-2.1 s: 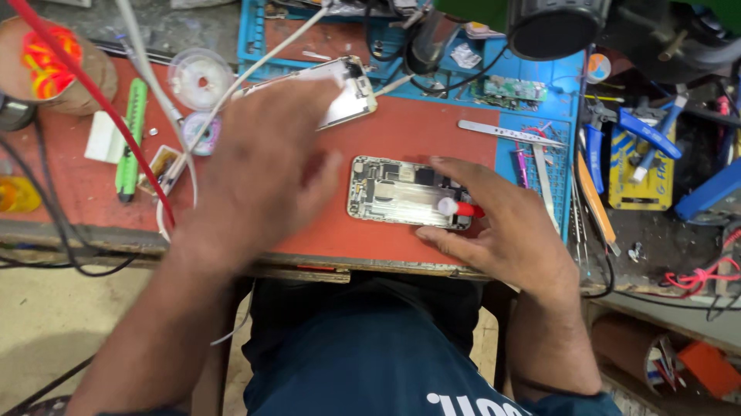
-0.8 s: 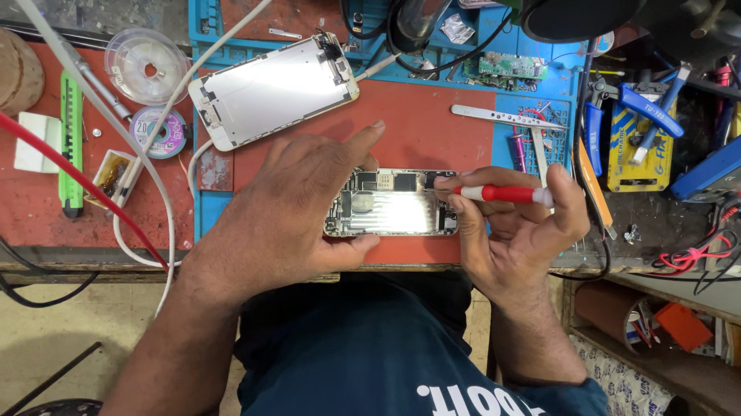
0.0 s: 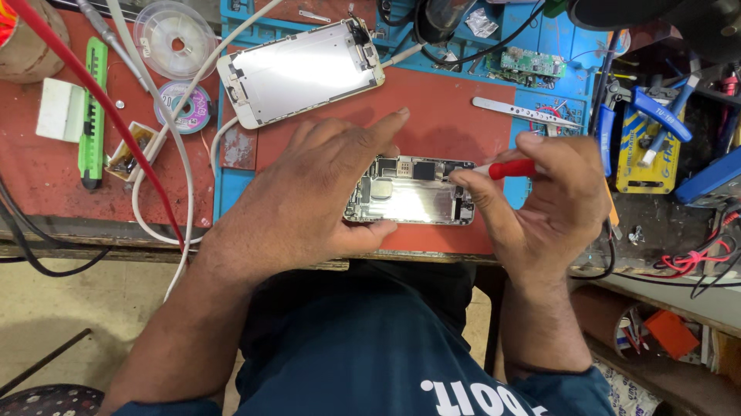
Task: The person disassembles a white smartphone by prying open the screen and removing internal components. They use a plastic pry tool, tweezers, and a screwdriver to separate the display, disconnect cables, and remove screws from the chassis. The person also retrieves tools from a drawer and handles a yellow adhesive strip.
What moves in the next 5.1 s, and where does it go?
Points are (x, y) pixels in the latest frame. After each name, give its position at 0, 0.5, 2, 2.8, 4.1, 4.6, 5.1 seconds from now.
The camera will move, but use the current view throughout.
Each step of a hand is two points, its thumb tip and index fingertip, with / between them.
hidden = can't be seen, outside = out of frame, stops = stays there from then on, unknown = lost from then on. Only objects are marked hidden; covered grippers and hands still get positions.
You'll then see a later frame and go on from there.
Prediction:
red and white screwdriver: (505, 170) (502, 172) (563, 119) (508, 177) (483, 166) (487, 172) (494, 175)
left hand: (390, 233)/(398, 117) (388, 231)/(380, 161) (384, 234)/(387, 164) stops
right hand: (463, 174)/(529, 131) (471, 186)/(539, 134) (493, 142)/(511, 118) (464, 182)/(555, 148) (454, 185)/(510, 136) (459, 182)/(521, 135) (458, 179)/(540, 135)

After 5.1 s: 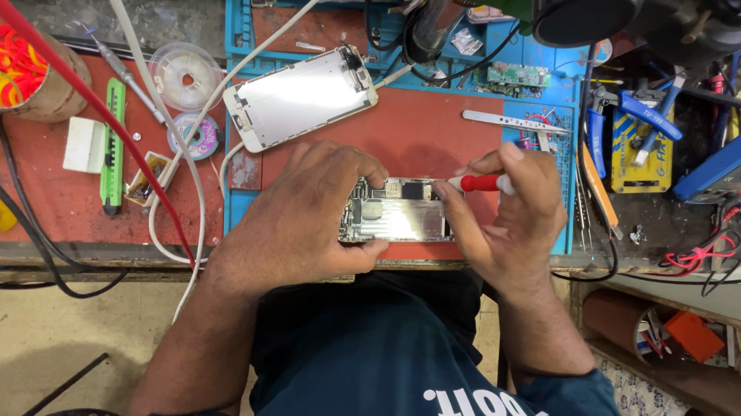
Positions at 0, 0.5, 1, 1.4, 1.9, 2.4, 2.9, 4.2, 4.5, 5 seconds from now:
red and white screwdriver: (476, 183) (558, 149) (571, 138) (447, 218) (440, 222) (488, 183) (610, 192) (467, 188) (502, 177) (510, 183)
right hand: (446, 188)/(511, 143) (516, 160)/(611, 129) (483, 160)/(535, 143) (450, 218)/(442, 183) (445, 231)/(430, 172) (465, 167)/(480, 140) (583, 190)/(567, 166) (438, 196)/(497, 163) (469, 181)/(546, 150) (477, 189)/(563, 160)

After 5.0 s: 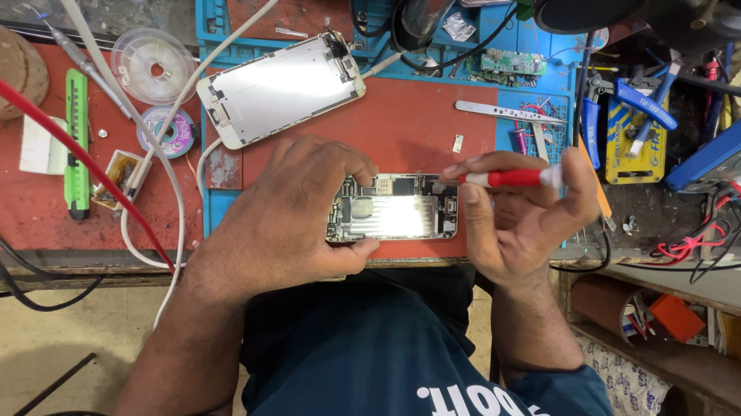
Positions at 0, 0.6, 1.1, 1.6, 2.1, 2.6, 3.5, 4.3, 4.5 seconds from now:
red and white screwdriver: (505, 178) (494, 139) (509, 163) stops
opened smartphone chassis: (391, 207) (403, 204) (402, 197) (398, 200) (385, 204) (386, 202) (388, 203) (408, 206) (408, 206)
long metal tweezers: (582, 202) (582, 202) (578, 195) (575, 189) (593, 256) (456, 260) (455, 266) (598, 173) (573, 179)
left hand: (367, 245)/(362, 179) (371, 240)/(361, 179) (376, 240)/(373, 171) (413, 256)/(417, 164) (387, 244)/(406, 157) (395, 246)/(405, 146) (400, 249)/(407, 151) (426, 192)/(432, 152) (425, 178)/(430, 148)
right hand: (470, 184)/(562, 156) (507, 166)/(511, 116) (545, 165)/(567, 154) (578, 213)/(593, 212) (532, 232)/(557, 214) (418, 234)/(425, 222) (414, 234)/(424, 226) (581, 188)/(602, 178) (552, 178)/(568, 170)

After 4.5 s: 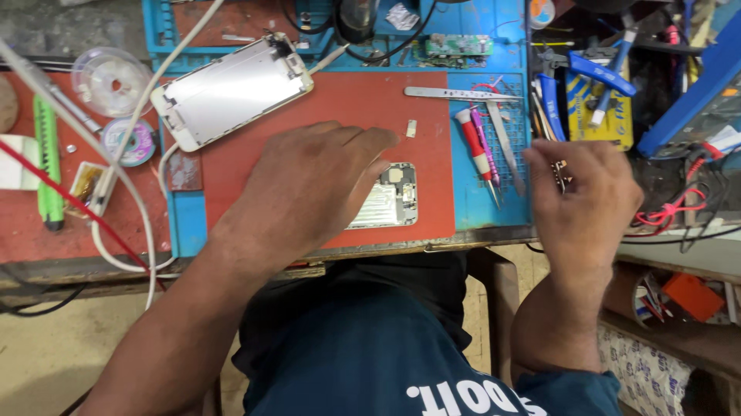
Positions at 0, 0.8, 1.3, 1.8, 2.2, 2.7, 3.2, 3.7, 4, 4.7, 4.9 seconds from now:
red and white screwdriver: (477, 150) (533, 137) (459, 164) (437, 162) (411, 169) (404, 165) (410, 154) (404, 156) (403, 154) (414, 161) (418, 161)
opened smartphone chassis: (370, 199) (354, 195) (355, 193) (353, 202) (353, 202) (345, 200) (349, 204) stops
left hand: (385, 167)/(387, 138) (356, 228)/(351, 175) (373, 236)/(371, 161) (362, 243)/(359, 165) (357, 242)/(355, 165) (358, 239)/(334, 128) (359, 239)/(360, 166) (360, 240)/(356, 165) (356, 240)/(352, 166) (361, 243)/(359, 162) (361, 243)/(359, 163)
right hand: (522, 158)/(536, 149) (497, 145)/(534, 124) (427, 170)/(496, 143) (410, 171)/(461, 138) (383, 181)/(430, 144) (397, 175)/(407, 139) (390, 167)/(423, 117) (382, 173)/(411, 116) (382, 172)/(404, 110) (397, 174)/(430, 122) (402, 179)/(443, 117)

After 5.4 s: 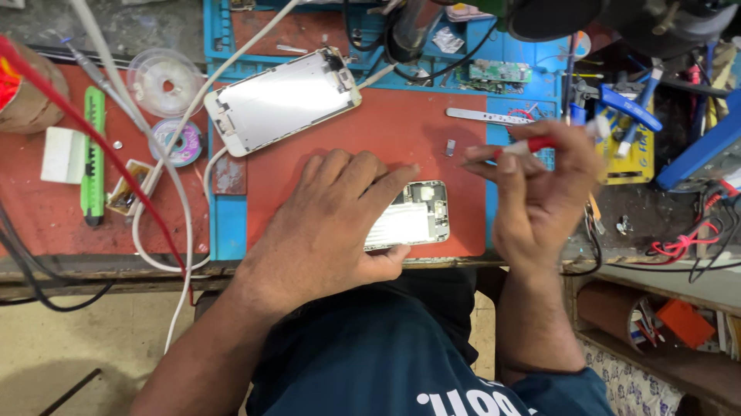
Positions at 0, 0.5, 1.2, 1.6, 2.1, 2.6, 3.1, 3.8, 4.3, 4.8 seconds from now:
red and white screwdriver: (535, 143) (534, 137) (474, 201) (442, 203) (459, 201) (462, 204) (468, 198) (479, 204) (547, 147) (587, 152)
left hand: (400, 251)/(409, 177) (401, 251)/(418, 184) (397, 254)/(411, 184) (396, 253)/(405, 183) (399, 258)/(403, 185) (398, 258)/(404, 187) (398, 257)/(407, 184) (401, 256)/(407, 183) (403, 254)/(414, 181) (408, 252)/(424, 180)
right hand: (500, 157)/(542, 123) (467, 156)/(493, 125) (441, 209)/(512, 178) (424, 214)/(460, 185) (439, 204)/(481, 170) (444, 206)/(483, 171) (443, 207)/(488, 166) (452, 214)/(523, 171) (476, 165)/(494, 141) (518, 164)/(531, 155)

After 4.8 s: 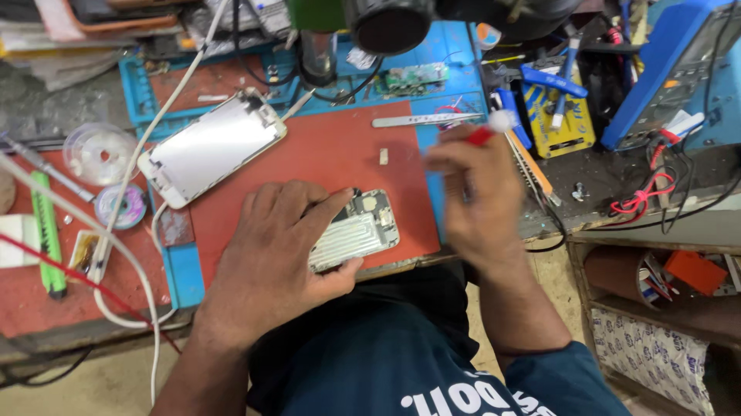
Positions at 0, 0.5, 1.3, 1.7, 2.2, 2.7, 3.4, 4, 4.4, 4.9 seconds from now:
red and white screwdriver: (478, 136) (529, 122) (547, 164) stops
opened smartphone chassis: (344, 231) (334, 219) (336, 251) stops
wooden drawer: hidden hidden (464, 275) (477, 301) (481, 323) stops
yellow cloth: hidden hidden (415, 271) (421, 285) (494, 294) (462, 329) (403, 352) (372, 364) (375, 382) (375, 344)
left hand: (353, 263)/(348, 193) (347, 250)/(335, 181) (381, 335)/(377, 327) (412, 344)/(408, 308) (458, 372)/(445, 316) (435, 364)/(428, 354) (398, 371)/(382, 360) (372, 380)/(355, 374) (381, 407)/(355, 344) (363, 405)/(324, 321)
right hand: (440, 158)/(444, 148) (532, 135)/(551, 117) (452, 306)/(444, 301) (436, 304)/(440, 291) (546, 284)/(530, 280) (498, 280)/(478, 293) (426, 349)/(411, 302) (419, 335)/(386, 292) (401, 348)/(386, 290) (423, 356)/(417, 282)

